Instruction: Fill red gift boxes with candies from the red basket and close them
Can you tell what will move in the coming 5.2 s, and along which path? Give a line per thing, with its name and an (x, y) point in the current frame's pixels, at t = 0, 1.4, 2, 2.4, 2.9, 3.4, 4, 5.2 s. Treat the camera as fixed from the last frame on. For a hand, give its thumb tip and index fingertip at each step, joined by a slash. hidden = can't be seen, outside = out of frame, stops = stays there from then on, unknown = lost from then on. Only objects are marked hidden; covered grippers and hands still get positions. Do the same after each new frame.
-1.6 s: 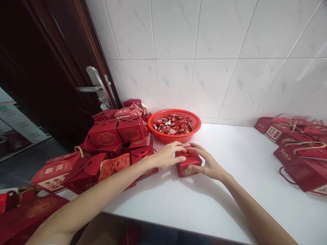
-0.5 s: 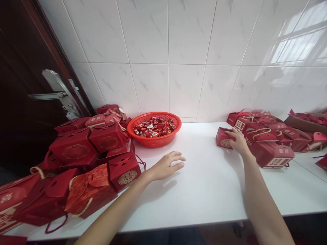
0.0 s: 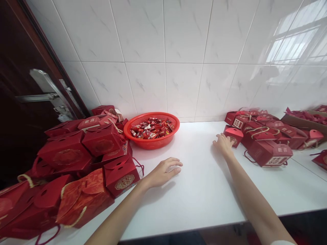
small red gift box with gold emblem and cord handles: (122, 176) (161, 172) (161, 173) (162, 170) (162, 170) (163, 165) stops
orange-red patterned gift box with flower label: (84, 197) (84, 197) (102, 197) (118, 180) (127, 175) (133, 169) (85, 155) (77, 121)
left hand: (182, 169)/(184, 168) (159, 182)/(168, 174) (95, 205)/(109, 175) (121, 180)/(115, 162) (117, 172)/(116, 158) (123, 169)/(122, 162) (64, 143)/(74, 139) (134, 133)/(141, 127)
right hand: (215, 140)/(213, 137) (170, 161)/(166, 149) (167, 174)/(165, 150) (168, 170)/(167, 148) (166, 173)/(166, 149) (167, 165)/(167, 150) (167, 166)/(168, 150) (166, 168)/(168, 146)

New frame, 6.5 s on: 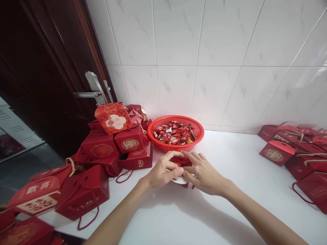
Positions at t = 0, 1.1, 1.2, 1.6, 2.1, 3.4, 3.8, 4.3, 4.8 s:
small red gift box with gold emblem and cord handles: (181, 169) (180, 163) (179, 164) (178, 167) (173, 171) (174, 178) stops
bunch of red and white candy packets: hidden hidden hidden hidden hidden hidden (181, 124) (176, 134) (179, 127)
left hand: (184, 174)/(181, 179) (182, 180)/(180, 170) (183, 181)/(184, 167) (181, 183)/(177, 172) (171, 168)/(175, 161) (175, 170)/(179, 168) (170, 144)/(169, 138) (174, 126)/(173, 125) (179, 132)/(176, 134)
right hand: (184, 170)/(184, 179) (185, 169)/(185, 168) (186, 168)/(188, 168) (190, 168)/(188, 171) (193, 171)/(181, 167) (187, 129)/(189, 135) (182, 124)/(184, 120) (178, 135)/(174, 119) (177, 125)/(178, 124)

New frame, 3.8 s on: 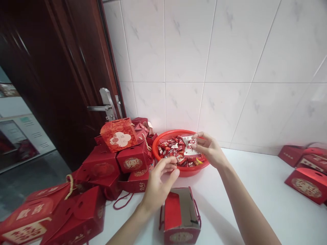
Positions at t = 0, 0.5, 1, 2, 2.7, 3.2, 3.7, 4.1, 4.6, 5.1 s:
bunch of red and white candy packets: (190, 145) (184, 157) (188, 149) (203, 143) (198, 143) (201, 141) (203, 142) stops
left hand: (177, 168)/(176, 160) (182, 149)/(181, 146) (188, 155)/(184, 155) (190, 163)/(190, 158) (189, 139)/(192, 136) (191, 139)/(190, 133) (187, 156)/(191, 151) (190, 164)/(192, 158) (190, 148)/(189, 147) (188, 137)/(186, 136)
right hand: (191, 145)/(193, 140) (187, 161)/(183, 140) (185, 148)/(186, 145) (203, 137)/(202, 136) (198, 136)/(197, 137) (193, 141)/(195, 138) (199, 139)/(200, 137) stops

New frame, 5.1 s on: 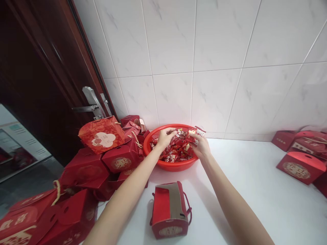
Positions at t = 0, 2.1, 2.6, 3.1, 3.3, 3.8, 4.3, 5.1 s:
bunch of red and white candy packets: (195, 135) (195, 133) (194, 133) (195, 133) (196, 134) (196, 134) (195, 135) (187, 137)
yellow wrapped candy: hidden (184, 155) (184, 155) (181, 137) (177, 130) (174, 131) hidden hidden
left hand: (179, 132)/(177, 130) (178, 157)/(183, 152) (179, 162)/(180, 157) (182, 147)/(185, 142) (179, 139)/(179, 137) (178, 133)/(177, 135) (177, 138)/(179, 132) (177, 135)/(177, 131)
right hand: (189, 135)/(193, 131) (192, 131)/(194, 131) (191, 131)/(194, 132) (192, 130)/(195, 131) (193, 130)/(196, 131) (193, 131)/(196, 130) (192, 131)/(195, 131) (186, 137)/(185, 134)

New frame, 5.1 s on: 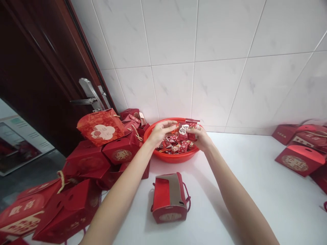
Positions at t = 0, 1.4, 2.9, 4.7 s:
small red gift box with gold emblem and cord handles: (169, 198) (160, 196) (194, 187) (187, 196)
bunch of red and white candy packets: (187, 130) (189, 191) (186, 170) (171, 160)
left hand: (177, 128)/(176, 124) (169, 187)/(178, 189) (182, 206)/(182, 173) (170, 196)/(172, 196)
right hand: (186, 130)/(185, 127) (193, 204)/(179, 201) (185, 180)/(174, 175) (167, 185)/(163, 178)

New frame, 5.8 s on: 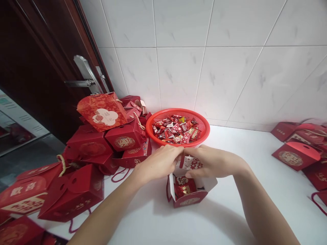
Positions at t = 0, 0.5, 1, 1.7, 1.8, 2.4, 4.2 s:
small red gift box with gold emblem and cord handles: (188, 188) (185, 185) (185, 182) (185, 178) (186, 178) (186, 179) (192, 177)
bunch of red and white candy packets: (190, 165) (186, 173) (182, 185) (186, 177) (186, 177) hidden hidden
left hand: (174, 158)/(180, 162) (168, 175)/(177, 169) unknown
right hand: (187, 177)/(178, 164) (184, 173)/(183, 175) (193, 179)/(193, 193) (197, 170)/(189, 167) (200, 167)/(193, 162) (196, 186)/(194, 177) (198, 163)/(199, 157)

